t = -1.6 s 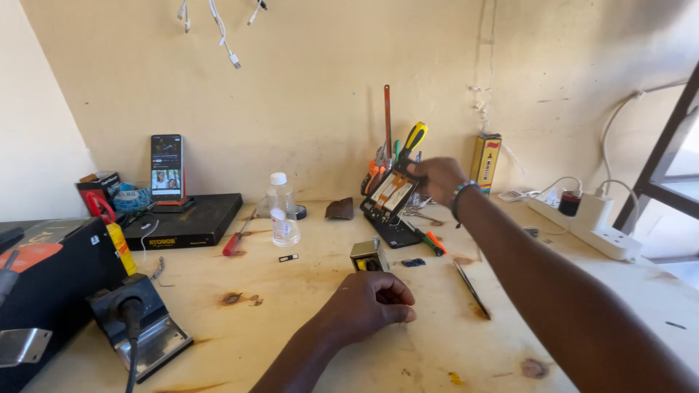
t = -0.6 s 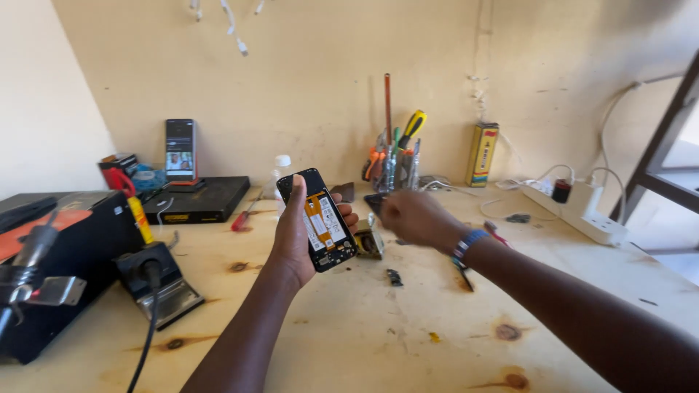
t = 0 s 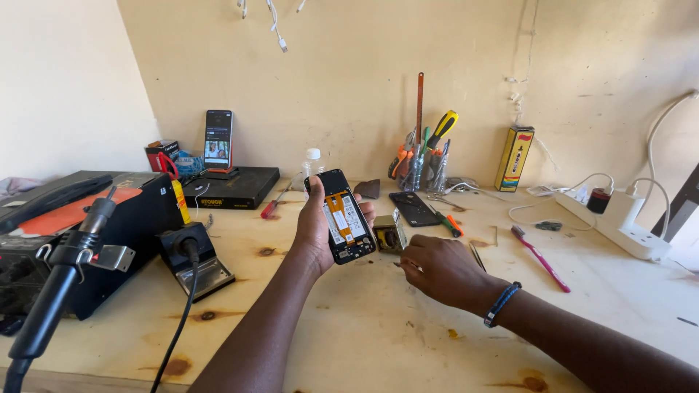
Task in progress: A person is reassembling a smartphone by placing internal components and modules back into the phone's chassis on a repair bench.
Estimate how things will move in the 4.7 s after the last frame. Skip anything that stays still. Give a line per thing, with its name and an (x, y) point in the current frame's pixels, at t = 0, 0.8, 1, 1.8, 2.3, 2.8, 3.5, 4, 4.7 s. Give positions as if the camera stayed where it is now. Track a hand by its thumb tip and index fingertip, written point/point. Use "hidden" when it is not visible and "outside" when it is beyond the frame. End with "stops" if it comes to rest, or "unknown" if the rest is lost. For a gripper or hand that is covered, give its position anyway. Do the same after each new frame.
black smartphone with open back: (341, 216) (361, 222) (361, 222) (357, 221) (356, 220) (359, 222) stops
small dark charging-port circuit board: (399, 265) (372, 261) (373, 260) (371, 256) (370, 255) (373, 258) stops
left hand: (312, 178)/(359, 193) (339, 187)/(371, 195) (343, 186)/(373, 196) (333, 185)/(360, 192) (327, 185)/(367, 195) (335, 182)/(371, 197) (332, 181)/(373, 209) (327, 178)/(363, 202) (342, 184)/(372, 198)
right hand: (408, 264)/(411, 266) (387, 262)/(381, 263) (386, 261)/(382, 261) (381, 261)/(385, 262) (388, 258)/(380, 256) (387, 260)/(382, 260) (384, 268)/(377, 264) (386, 263)/(386, 258) (384, 262)/(382, 263)

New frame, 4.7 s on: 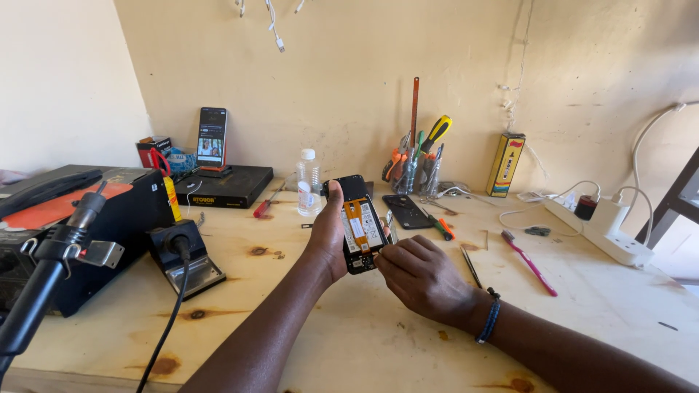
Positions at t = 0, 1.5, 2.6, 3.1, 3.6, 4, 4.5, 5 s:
right hand: (379, 263)/(377, 264) (375, 266)/(375, 258) (377, 264)/(375, 260) (378, 264)/(376, 262) (380, 267)/(377, 264) (380, 266)/(378, 266) (385, 263)/(381, 269) (388, 249)/(381, 255)

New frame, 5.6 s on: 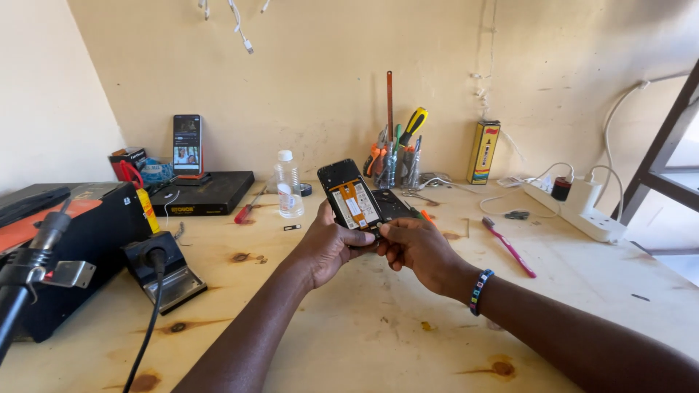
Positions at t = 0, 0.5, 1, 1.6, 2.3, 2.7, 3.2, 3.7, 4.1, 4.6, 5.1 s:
black smartphone with open back: (351, 199) (341, 192) (341, 190) (350, 189) (351, 190) (342, 193) (343, 198) (344, 198) (342, 199) (333, 212) (332, 210)
left hand: (375, 239)/(353, 200) (366, 234)/(342, 194) (366, 232)/(343, 190) (373, 235)/(352, 190) (372, 234)/(354, 193) (353, 211)/(342, 188) (355, 212)/(344, 190) (356, 208)/(346, 189) (356, 203)/(352, 193) (348, 183)/(355, 202) (345, 182)/(351, 204)
right hand: (383, 229)/(376, 237) (389, 215)/(384, 223) (377, 225)/(377, 237) (381, 228)/(381, 237) (383, 229)/(383, 240) (390, 215)/(396, 219) (380, 231)/(372, 215) (383, 230)/(372, 216) (383, 227)/(374, 216) (379, 231)/(371, 222) (377, 232)/(371, 223)

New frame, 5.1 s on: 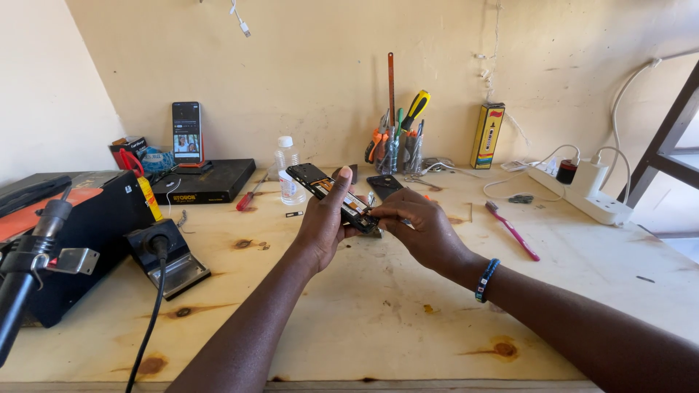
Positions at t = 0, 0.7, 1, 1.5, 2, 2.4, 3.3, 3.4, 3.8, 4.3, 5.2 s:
black smartphone with open back: (333, 196) (333, 197) (333, 200) (334, 199) (328, 192) (328, 190) (328, 193) (330, 193) (344, 170) (323, 177) (333, 181)
white charging cable: (485, 188) (485, 188) (485, 188) (485, 188) (485, 188) (485, 188) (485, 188) (485, 188) (485, 188) (449, 172) (492, 166)
left hand: (347, 168)/(352, 191) (347, 167)/(354, 192) (349, 167)/(356, 191) (351, 167)/(358, 190) (344, 172)/(351, 173) (345, 173)/(355, 168) (350, 171)/(358, 179) (352, 173)/(357, 178) (369, 189)/(358, 170) (353, 188)/(347, 183) (362, 192)/(352, 180)
right hand: (380, 218)/(373, 209) (379, 219)/(373, 213) (374, 227)/(371, 221) (376, 223)/(371, 220) (389, 210)/(380, 205) (389, 209)/(379, 211) (371, 221)/(371, 211) (374, 218)/(373, 208) (389, 196)/(383, 204) (440, 160)/(431, 162) (428, 139)/(426, 136)

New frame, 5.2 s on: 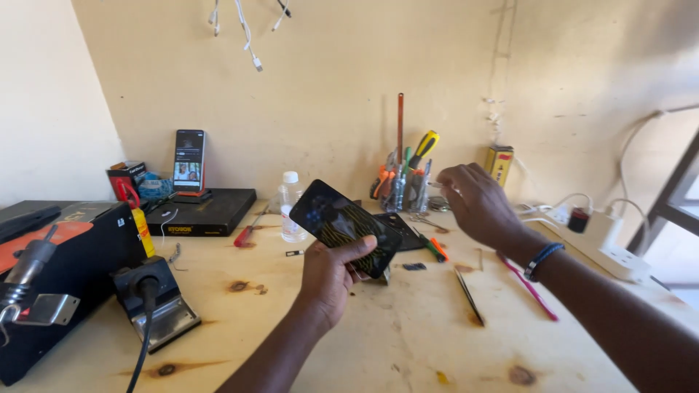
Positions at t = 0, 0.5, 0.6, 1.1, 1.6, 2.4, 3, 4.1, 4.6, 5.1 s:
black smartphone with open back: (345, 228) (339, 218) (339, 219) (353, 221) (358, 221) (355, 220) (354, 217) (359, 218) stops
white charging cable: (513, 219) (584, 299) (581, 296) (593, 297) (599, 300) (566, 304) (594, 300) (580, 298) stops
left hand: (376, 242)/(365, 228) (362, 218)/(359, 209) (362, 219)/(360, 209) (362, 218)/(368, 221) (363, 215)/(369, 220) (369, 220)/(373, 215) (376, 218)/(373, 203) (390, 234)/(376, 216) (393, 238)/(384, 224) (395, 238)/(385, 222)
right hand: (444, 186)/(441, 182) (408, 235)/(399, 227) (404, 238)/(396, 230) (410, 251)/(401, 237) (414, 251)/(403, 240) (419, 252)/(418, 264) (424, 247)/(414, 244) (422, 255)/(415, 249) (423, 257)/(416, 257) (422, 257)/(419, 256)

